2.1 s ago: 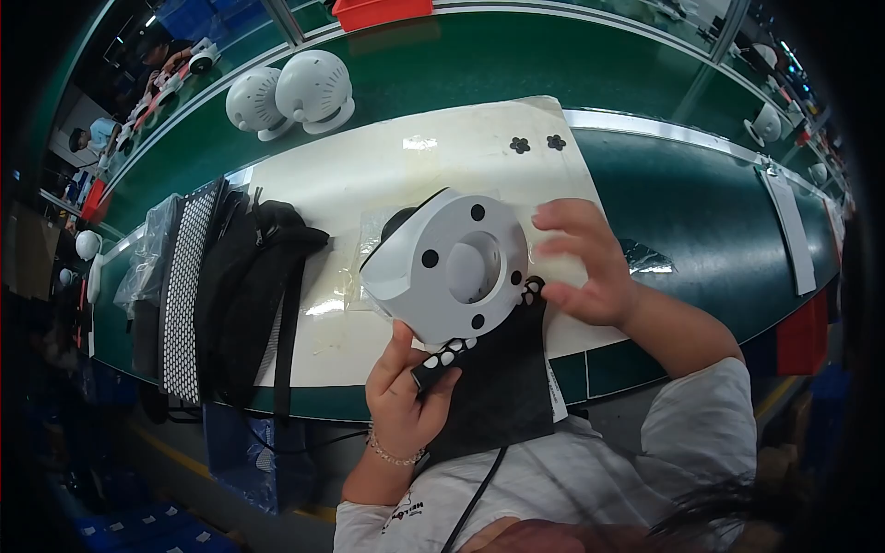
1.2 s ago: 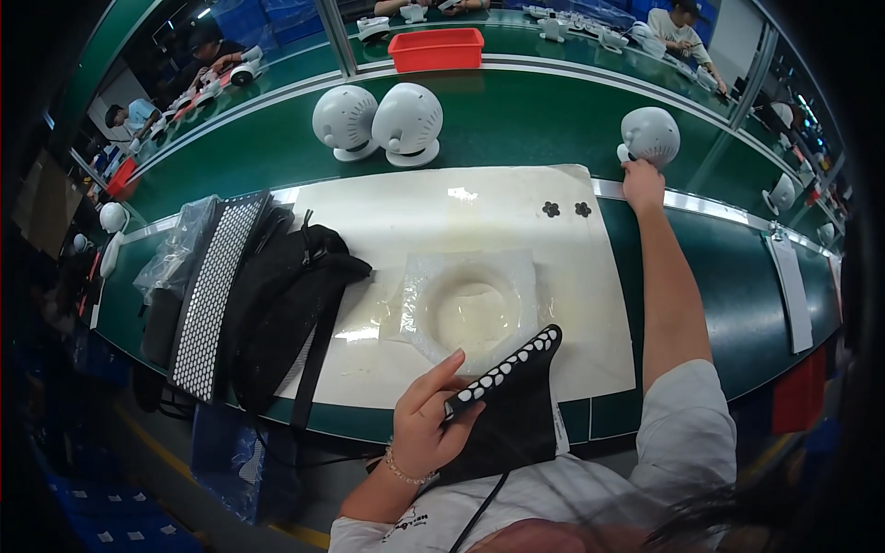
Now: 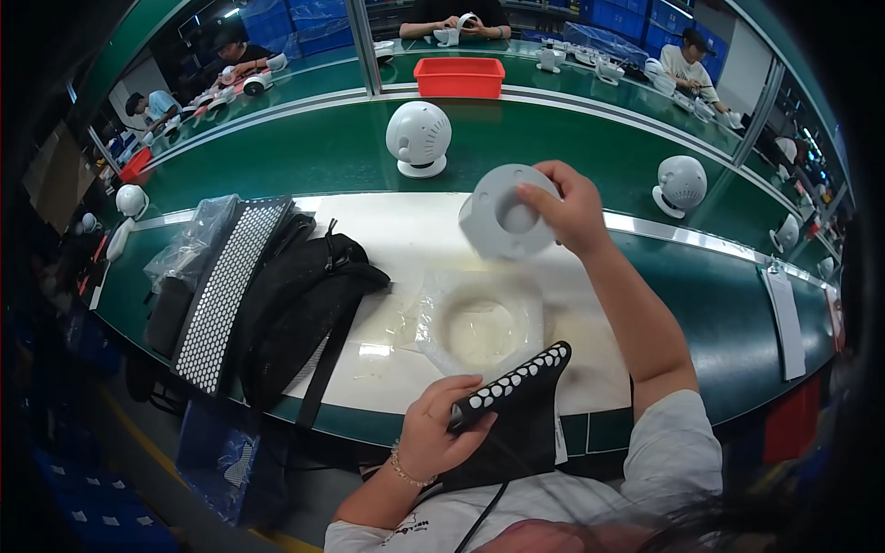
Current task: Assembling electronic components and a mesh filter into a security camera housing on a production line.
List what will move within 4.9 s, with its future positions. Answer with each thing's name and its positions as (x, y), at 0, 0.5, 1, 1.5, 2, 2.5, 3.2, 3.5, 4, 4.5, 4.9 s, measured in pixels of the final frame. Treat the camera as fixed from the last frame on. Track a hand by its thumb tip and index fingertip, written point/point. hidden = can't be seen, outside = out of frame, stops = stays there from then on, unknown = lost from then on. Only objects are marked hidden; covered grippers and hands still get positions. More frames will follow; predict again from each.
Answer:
white round camera housing: (507, 213) (496, 302) stops
left hand: (488, 415)/(475, 386) (485, 414)/(476, 383) (461, 405)/(441, 398) (468, 411)/(443, 402) (481, 422)/(465, 409) (489, 412)/(476, 401) (486, 417)/(472, 407) stops
right hand: (521, 188)/(526, 180) (515, 273)/(513, 265) (545, 388)/(543, 362) (557, 378)/(560, 365) (552, 381)/(553, 361) (541, 267)/(544, 206) (528, 297)/(514, 239) (503, 298)/(486, 242) (503, 299)/(492, 237) (525, 345)/(523, 329) (521, 363)/(524, 358)

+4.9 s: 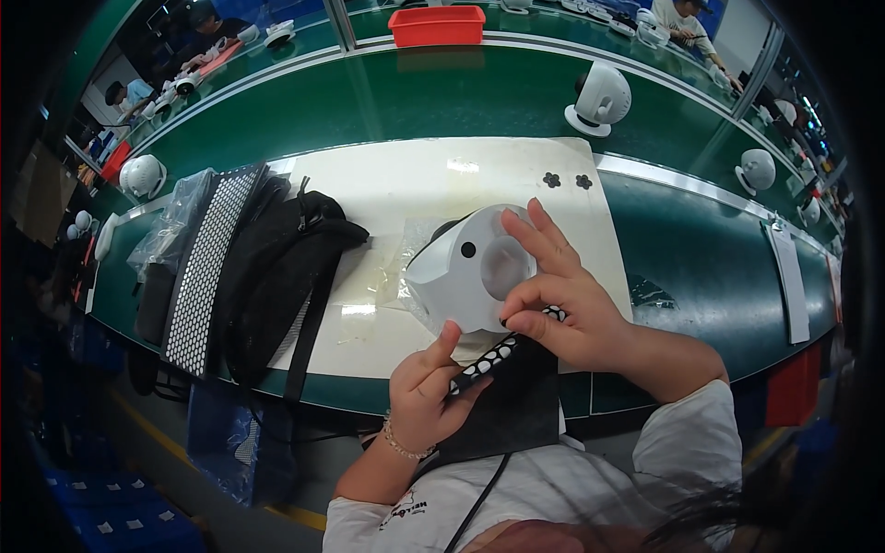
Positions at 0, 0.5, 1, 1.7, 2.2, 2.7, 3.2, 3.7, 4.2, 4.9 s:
white round camera housing: (473, 270) (477, 268) (490, 267) (500, 258) (611, 92) (588, 72) (623, 84) stops
white round camera housing: (600, 98) (600, 98) (600, 98) (600, 98) (600, 98) (600, 98) (697, 120) (613, 165) (478, 258) (478, 258)
black sheet of adhesive pads: (509, 394) (509, 393) (518, 390) (511, 384) (515, 386) (509, 383) (507, 371) (509, 386) (501, 382) (504, 381)
left hand: (482, 378)/(459, 374) (480, 379)/(455, 374) (485, 384)/(464, 379) (475, 375)/(459, 368) (476, 378)/(458, 370) (471, 374)/(456, 361) (464, 375)/(454, 348) (474, 381)/(465, 366) (453, 374)/(438, 355) (457, 371)/(441, 368)
right hand: (512, 328)/(515, 322) (528, 353)/(515, 319) (542, 358)/(544, 348) (556, 303)/(551, 271) (564, 143)/(550, 139) (551, 136)/(553, 133) (655, 144)/(668, 136) (636, 133)/(623, 133) (568, 259)/(540, 252) (551, 332)/(543, 310)

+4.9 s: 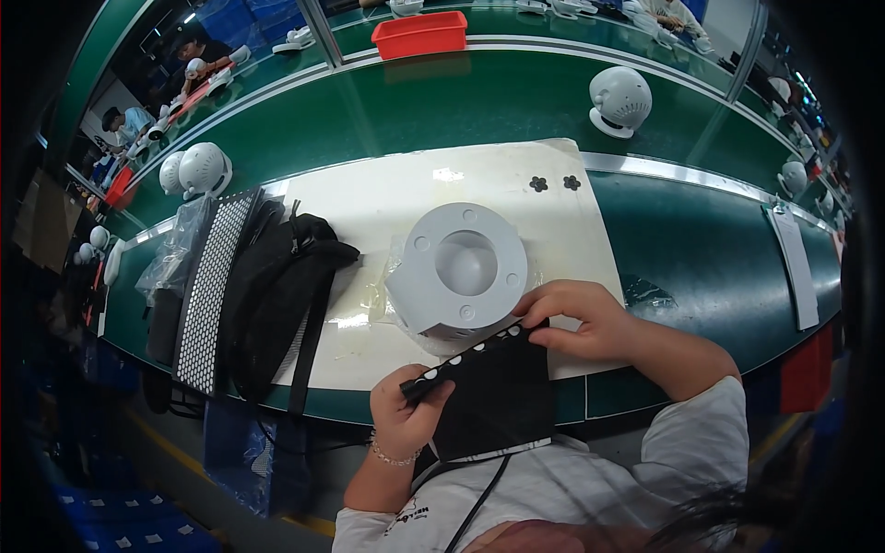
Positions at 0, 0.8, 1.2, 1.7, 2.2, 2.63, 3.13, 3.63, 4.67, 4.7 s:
white round camera housing: (456, 272) (456, 272) (452, 272) (453, 281) (455, 283) (441, 287) (442, 284) (439, 285) (450, 279) (451, 280)
black sheet of adhesive pads: (492, 390) (497, 404) (504, 393) (507, 391) (511, 393) (507, 398) (505, 394) stops
left hand: (448, 381)/(432, 379) (463, 392)/(448, 383) (468, 383)/(460, 370) (468, 389)/(462, 371) (471, 394)/(467, 374) (470, 390)/(464, 373) (469, 386)/(465, 369) (469, 383)/(461, 365) (466, 378)/(454, 369) (466, 379)/(453, 370)
right hand: (537, 340)/(528, 318) (527, 366)/(518, 365) (513, 258)/(509, 209) (505, 239)/(467, 184) (479, 253)/(456, 187) (466, 272)/(429, 219) (497, 314)/(494, 290) (492, 334)/(491, 323) (527, 297)/(529, 284) (528, 299)/(530, 286)

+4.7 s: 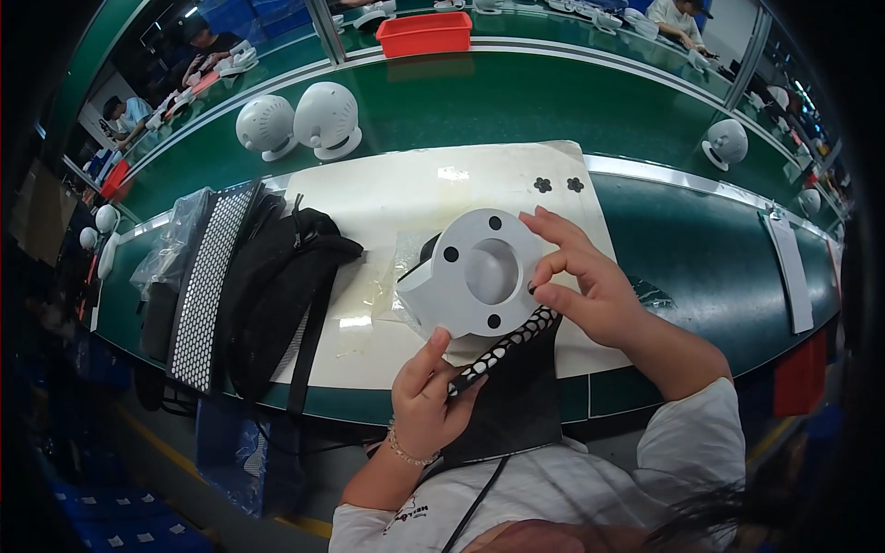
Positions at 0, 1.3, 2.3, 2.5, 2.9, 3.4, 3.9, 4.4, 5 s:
white round camera housing: (470, 274) (490, 267) (720, 146) stops
white round camera housing: (328, 119) (328, 119) (328, 119) (328, 119) (468, 83) (455, 272) (466, 276) stops
left hand: (473, 377)/(460, 367) (474, 378)/(456, 371) (478, 380)/(468, 369) (475, 379)/(467, 365) (478, 378)/(470, 359) (471, 381)/(457, 369) (457, 369)/(440, 360) (468, 383)/(450, 385) (476, 394)/(462, 384)
right hand: (540, 296)/(540, 284) (536, 277)/(519, 272) (533, 147)/(522, 137) (421, 169)/(417, 163) (467, 138)/(466, 120) (486, 222)/(477, 196) (528, 345)/(531, 318) (521, 363)/(521, 350) (520, 371)/(517, 359)

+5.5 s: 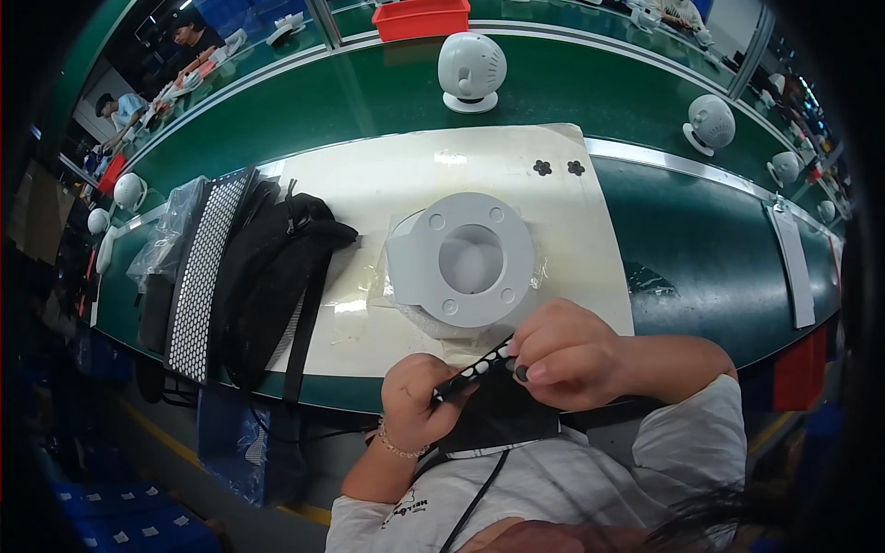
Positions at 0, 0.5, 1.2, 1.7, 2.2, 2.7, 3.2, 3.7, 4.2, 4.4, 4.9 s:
black sheet of adhesive pads: (498, 398) (490, 386) (501, 372) (505, 376) (503, 380) (500, 390) (500, 391) (496, 395) (502, 382) stops
left hand: (469, 383)/(455, 374) (464, 379)/(453, 374) (462, 365)/(450, 349) (469, 368)/(458, 352) (470, 368)/(458, 351) (474, 365)/(461, 349) (472, 361)/(461, 346) (468, 361)/(460, 347) (471, 360)/(453, 345) stops
right hand: (526, 380)/(520, 381) (516, 406)/(491, 411) (516, 219)/(501, 147) (511, 219)/(504, 143) (494, 249)/(450, 211) (482, 314)/(483, 305) (487, 319)/(485, 309) (494, 368)/(493, 356) (537, 301)/(537, 295) (539, 301)/(539, 295) (549, 311)/(543, 297)

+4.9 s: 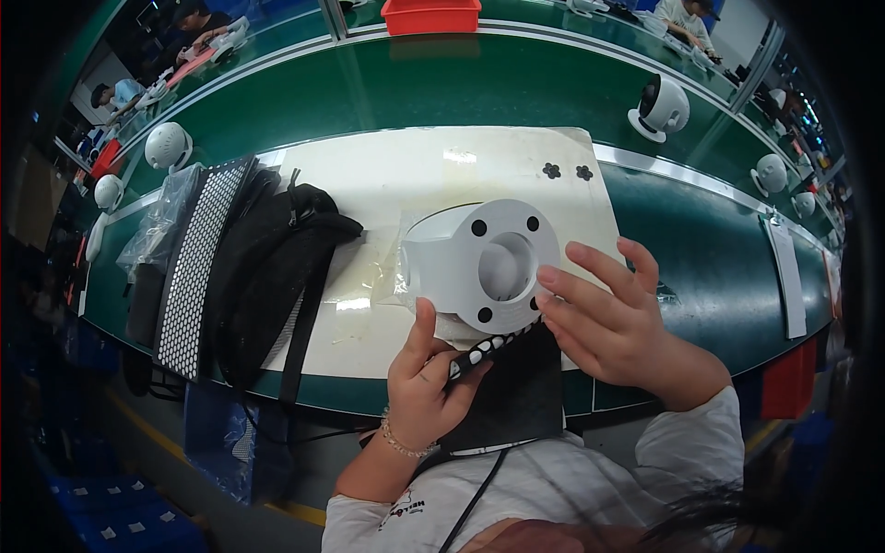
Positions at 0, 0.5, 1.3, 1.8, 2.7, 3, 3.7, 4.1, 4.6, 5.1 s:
white round camera housing: (481, 265) (504, 236) (609, 88) stops
white round camera housing: (661, 106) (661, 106) (661, 106) (713, 110) (486, 258) stops
black sheet of adhesive pads: (512, 387) (521, 379) (510, 369) (521, 366) (504, 381) (510, 381) (513, 385) (516, 397) (524, 381) (526, 383)
left hand: (477, 363)/(463, 353) (479, 376)/(474, 357) (465, 375)/(451, 365) (475, 368)/(460, 356) (460, 370)/(440, 352) (469, 371)/(447, 347) (471, 374)/(449, 377) (476, 378)/(455, 381) (486, 379)/(474, 369) (483, 378)/(477, 369)
right hand: (566, 316)/(562, 302) (566, 251)/(550, 226) (649, 140)/(654, 138) (677, 142)/(686, 138) (572, 329)/(570, 272) (550, 337)/(556, 317) (555, 335)/(562, 330) (554, 362)/(561, 366) (555, 225)/(564, 139) (539, 247)/(509, 210)

